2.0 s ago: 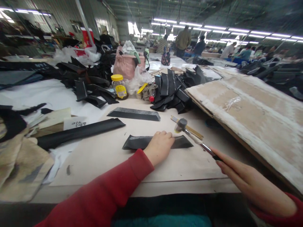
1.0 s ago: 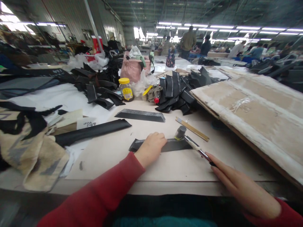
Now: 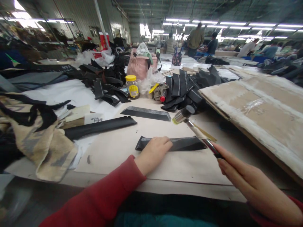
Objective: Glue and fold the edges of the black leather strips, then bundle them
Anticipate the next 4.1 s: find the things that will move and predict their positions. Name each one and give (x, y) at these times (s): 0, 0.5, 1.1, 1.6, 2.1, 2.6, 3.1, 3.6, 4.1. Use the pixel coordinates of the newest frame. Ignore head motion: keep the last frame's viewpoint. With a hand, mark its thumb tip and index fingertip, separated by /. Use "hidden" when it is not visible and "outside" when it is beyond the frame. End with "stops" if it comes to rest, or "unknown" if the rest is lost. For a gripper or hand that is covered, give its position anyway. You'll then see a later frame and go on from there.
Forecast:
mallet with black handle: (210, 146) (200, 157) (196, 146) (190, 156) (181, 152) (187, 145) (232, 143) (236, 136) (236, 136)
left hand: (170, 148)/(172, 149) (158, 145)/(161, 143) (158, 149)/(160, 148) (150, 156)/(153, 152) (148, 157)/(153, 153) (147, 157)/(152, 153) (148, 156)/(153, 148) (165, 138)/(167, 137) (177, 136)/(175, 142)
right hand: (215, 165)/(205, 147) (208, 168)/(198, 152) (205, 162)/(195, 145) (200, 168)/(190, 152) (193, 163)/(182, 148) (194, 157)/(186, 141) (235, 150)/(233, 140) (200, 134)/(195, 132) (181, 136)/(176, 133)

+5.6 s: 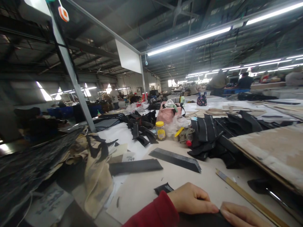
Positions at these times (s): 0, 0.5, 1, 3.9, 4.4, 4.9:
folded black leather strip: (199, 218) (204, 222) (216, 221) hidden (197, 207) (203, 208)
left hand: (218, 213)/(208, 215) (225, 217)/(212, 218) (218, 201)/(203, 206) (206, 213)/(203, 211) (202, 201)/(204, 202) (204, 192)/(206, 196)

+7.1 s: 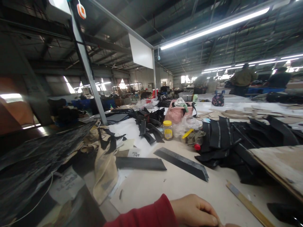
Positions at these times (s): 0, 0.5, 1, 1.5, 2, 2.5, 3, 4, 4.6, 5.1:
folded black leather strip: hidden (208, 224) outside (205, 215) (198, 201) (220, 141) (220, 137) hidden hidden hidden
long black leather strip: (140, 164) (140, 164) (140, 164) (140, 164) (140, 164) (140, 164) (140, 164) (129, 163) (168, 196) (179, 206)
left hand: (215, 224)/(221, 226) (215, 218)/(216, 219) (215, 222)/outside (195, 175)/(191, 181) (180, 158)/(177, 162) (179, 158)/(180, 156) (192, 181)/(196, 181) (154, 163)/(155, 157) (191, 201)/(199, 188) (179, 196)/(177, 181)

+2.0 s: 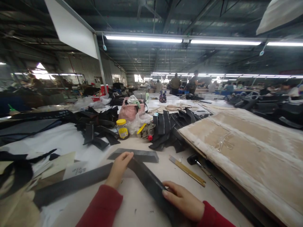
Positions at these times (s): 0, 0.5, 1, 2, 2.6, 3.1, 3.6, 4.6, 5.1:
folded black leather strip: (151, 184) (163, 130) (163, 126) hidden hidden hidden hidden hidden hidden
long black leather strip: (78, 183) (78, 183) (78, 183) (63, 191) (121, 200) (133, 201) (128, 206) (130, 223) (129, 226)
left hand: (134, 154)/(133, 159) (134, 155)/(136, 152) (147, 169)/(150, 168) (107, 172)/(109, 164) (146, 187)/(151, 173) (136, 190)/(133, 177) (124, 185)/(123, 178) outside outside
right hand: (163, 195)/(159, 194) (167, 131)/(167, 125) (151, 155)/(149, 152) (151, 160)/(147, 155) (153, 182)/(151, 171) (159, 184)/(157, 178) unknown

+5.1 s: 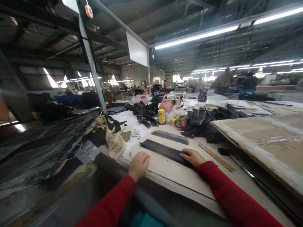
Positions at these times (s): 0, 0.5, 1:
left hand: (148, 157)/(150, 158) (148, 158)/(151, 158) (171, 161)/(175, 148)

